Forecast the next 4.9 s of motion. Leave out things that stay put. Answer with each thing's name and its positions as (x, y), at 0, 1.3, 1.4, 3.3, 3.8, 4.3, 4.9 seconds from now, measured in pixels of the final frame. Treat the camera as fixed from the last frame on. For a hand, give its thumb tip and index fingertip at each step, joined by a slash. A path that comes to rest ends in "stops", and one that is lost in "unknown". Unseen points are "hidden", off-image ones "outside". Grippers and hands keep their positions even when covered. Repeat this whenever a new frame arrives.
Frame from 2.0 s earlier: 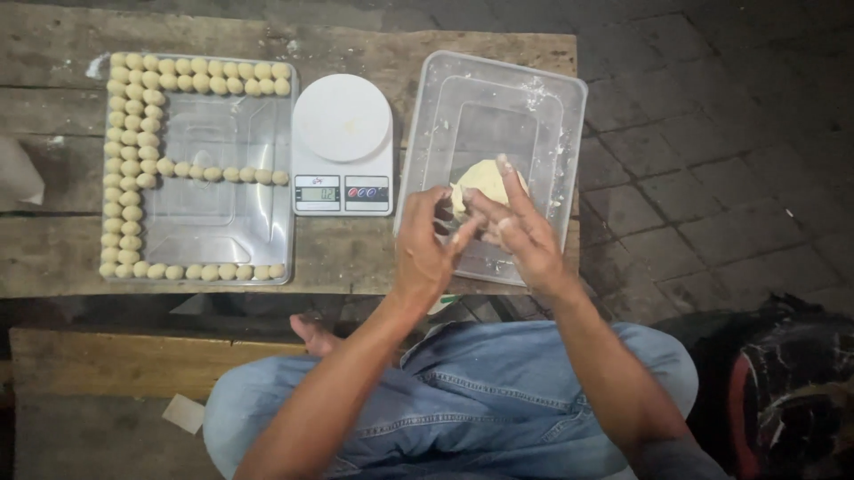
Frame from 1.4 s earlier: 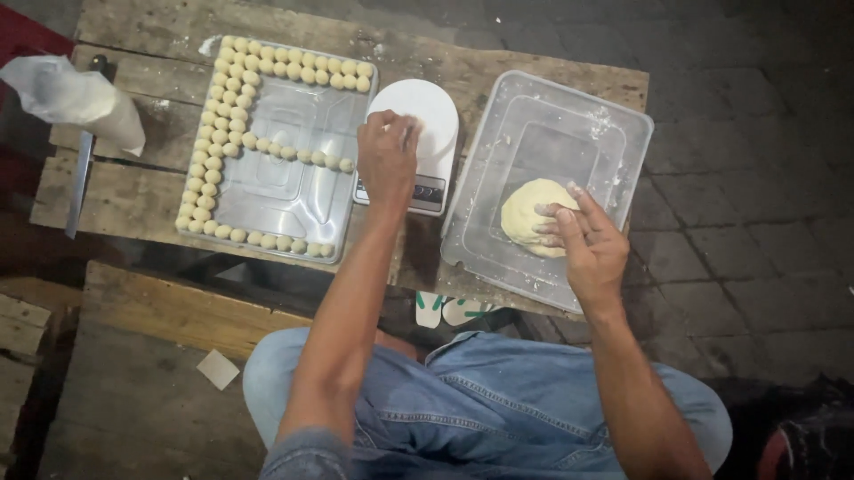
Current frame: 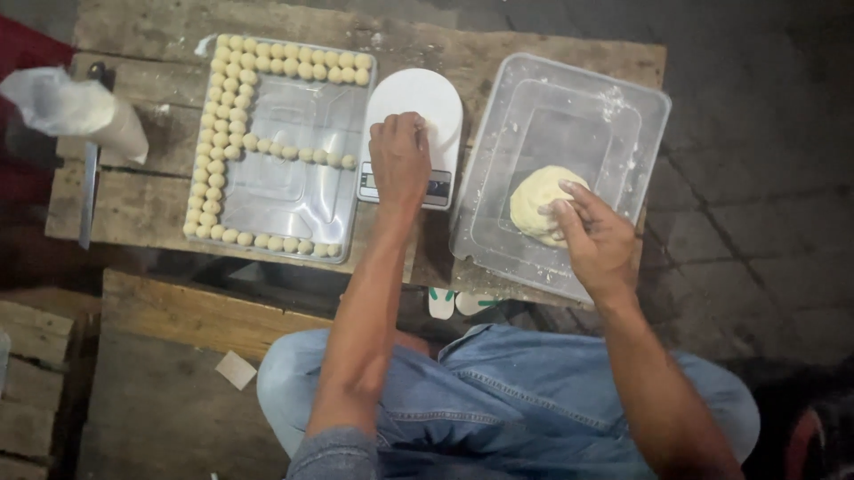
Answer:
small dough ball: (423, 128) (532, 190) (551, 202) hidden hidden hidden (338, 128)
left hand: (420, 132)/(421, 126) (549, 209)/(530, 186) (554, 199)/(547, 181) (538, 253)/(539, 269) (543, 220)/(560, 239) (541, 241)/(561, 240) (363, 132)/(348, 111)
right hand: (557, 207)/(561, 186) (545, 227)/(550, 209) (539, 235)/(550, 212) (528, 253)/(574, 205) (532, 275)/(539, 212) (537, 263)/(549, 198) (579, 212)/(587, 164)

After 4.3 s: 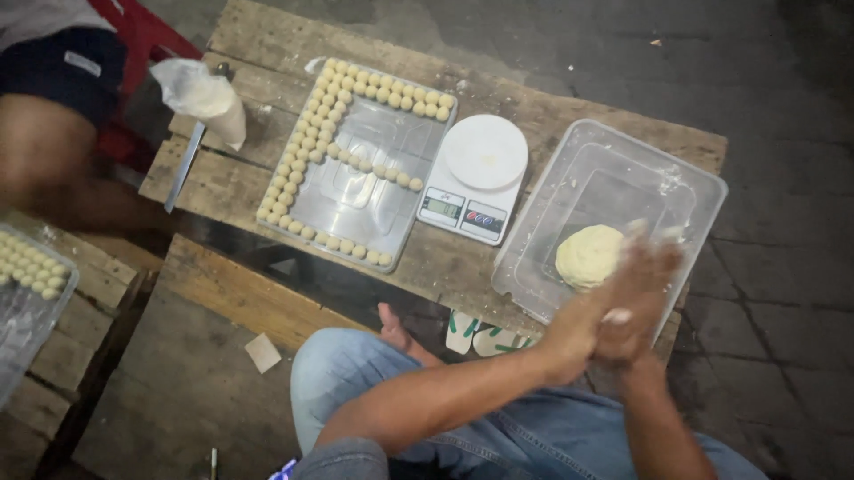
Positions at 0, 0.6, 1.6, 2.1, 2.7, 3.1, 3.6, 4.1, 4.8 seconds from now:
large lump of dough: (590, 256) (590, 256) (590, 256) (590, 256) (603, 269) (608, 270) (615, 270) (619, 267) (609, 266)
small dough ball: hidden (439, 158) (297, 169) (307, 171) (320, 174) stops
small dough ball: hidden hidden hidden hidden hidden hidden (651, 286) (586, 281) (540, 204)
left hand: (609, 296)/(627, 299) (456, 167)/(446, 146) (302, 177)/(295, 164) (307, 174)/(296, 160) (575, 328)/(587, 304) (582, 348)/(594, 325) (587, 345)/(591, 322) (609, 298)/(597, 276) (541, 213)/(534, 202)
right hand: (605, 317)/(627, 255) (658, 273)/(671, 228) (645, 262)/(650, 231) (650, 260)/(656, 243) (620, 286)/(639, 268) (641, 287)/(656, 273) (665, 287)/(675, 283) (679, 274)/(671, 259) (666, 271)/(672, 238)

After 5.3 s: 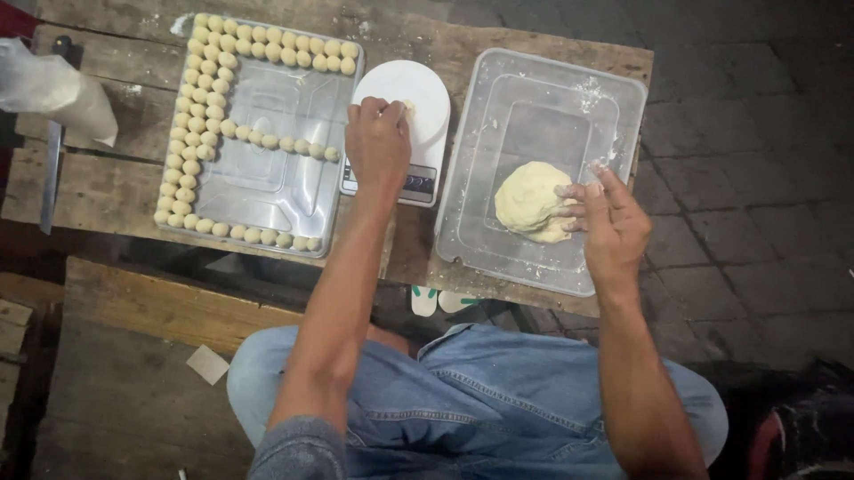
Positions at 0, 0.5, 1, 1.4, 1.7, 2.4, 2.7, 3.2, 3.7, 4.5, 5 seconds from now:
large lump of dough: (535, 201) (535, 201) (536, 194) (555, 185) (551, 185) (525, 188) (531, 196) (541, 185) stops
small dough ball: (406, 109) (396, 102) (391, 103) (397, 96) (397, 96) (397, 96) (397, 96) (397, 96) (388, 96) (379, 90) (503, 165)
left hand: (399, 114)/(399, 108) (390, 118)/(389, 104) (399, 115)/(396, 100) (527, 199)/(540, 171) (541, 217)/(568, 189) (530, 225)/(541, 193) (549, 219)/(542, 187) (514, 167)/(510, 160) (382, 102)/(383, 94) (380, 101)/(382, 81) (506, 175)/(500, 154)
right hand: (592, 186)/(596, 165) (574, 195)/(586, 177) (563, 201)/(573, 179) (561, 217)/(583, 188) (564, 212)/(575, 197) (578, 205)/(587, 197) (586, 198)/(586, 187) (572, 189)/(572, 170) (583, 182)/(586, 169) (575, 183)/(581, 168) (515, 197)/(529, 167)

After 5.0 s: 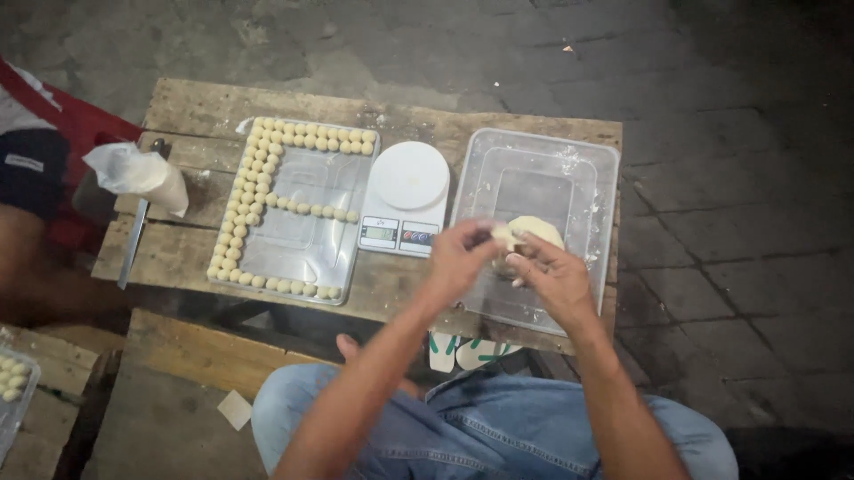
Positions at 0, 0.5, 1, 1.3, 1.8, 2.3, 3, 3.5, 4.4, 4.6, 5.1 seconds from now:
small dough ball: (503, 235) (539, 252) (504, 252) hidden hidden hidden hidden hidden (289, 239) (250, 226) (250, 232)
left hand: (501, 242)/(495, 224) (531, 263)/(540, 242) (481, 225)/(500, 214) (543, 266)/(561, 277) (526, 270)/(557, 262) (554, 307)/(565, 275) (526, 253)/(542, 240) (531, 279)/(559, 292) (306, 244)/(294, 225) (262, 234)/(247, 220) (263, 239)/(241, 223)
right hand: (512, 261)/(523, 235) (546, 250)/(543, 244) (493, 264)/(498, 251) (547, 267)/(538, 225) (498, 316)/(502, 258) (531, 321)/(529, 249) (504, 333)/(512, 265) (540, 305)/(545, 244) (581, 263)/(566, 216) stops

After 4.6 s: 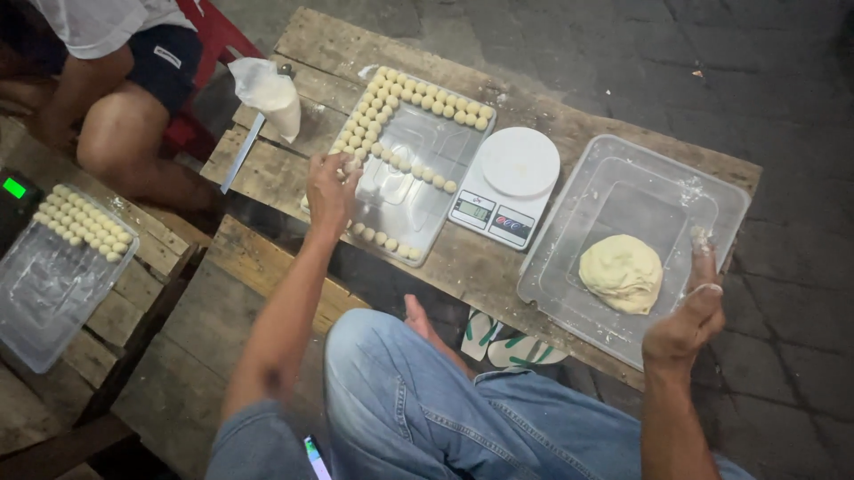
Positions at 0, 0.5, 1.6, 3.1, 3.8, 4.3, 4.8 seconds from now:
large lump of dough: (621, 273) (621, 273) (628, 254) (634, 258) stops
small dough ball: hidden hidden hidden (659, 285) (549, 179) (528, 161) (528, 161)
left hand: (359, 176)/(350, 159) (353, 182)/(339, 161) (606, 326)/(606, 278) (660, 305)/(628, 249) (558, 181)/(551, 173) (519, 157)/(518, 129) (588, 326)/(588, 307)
right hand: (718, 292)/(696, 240) (712, 286)/(693, 239) (645, 281)/(665, 258) (692, 277)/(702, 257) (721, 274)/(730, 262) (716, 276)/(720, 266) (683, 277)/(693, 270)

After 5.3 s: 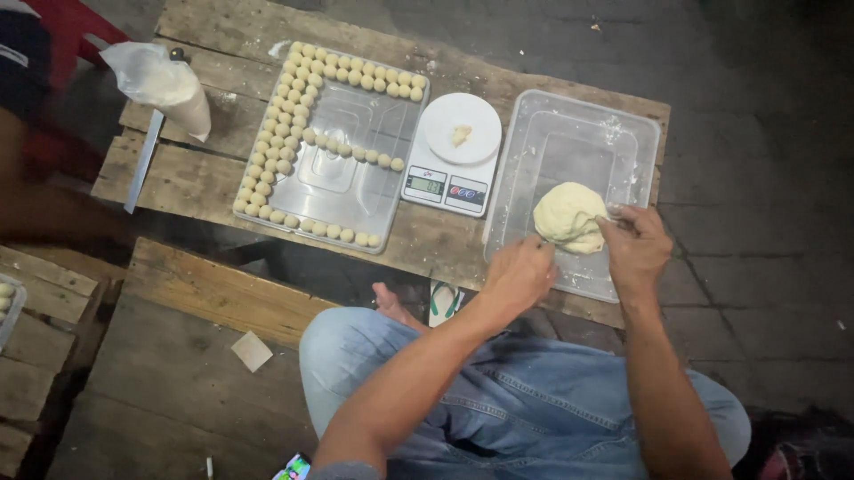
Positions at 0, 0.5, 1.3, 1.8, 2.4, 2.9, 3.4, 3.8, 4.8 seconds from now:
small dough ball: (462, 135) (465, 132) (476, 207) hidden hidden hidden hidden hidden (309, 188)
left hand: (552, 267)/(544, 257) (531, 270)/(527, 271) (474, 168)/(476, 158) (473, 211)/(523, 188) (533, 261)/(546, 258) (504, 287)/(534, 221) (508, 227)/(543, 208) (514, 231)/(535, 214) (322, 199)/(315, 174)
right hand: (599, 221)/(614, 208) (467, 144)/(480, 116) (470, 213)/(470, 205) (477, 284)/(469, 209) (485, 280)/(506, 215) (505, 285)/(520, 211) (569, 222)/(563, 194) (495, 284)/(493, 223) (624, 250)/(636, 223)

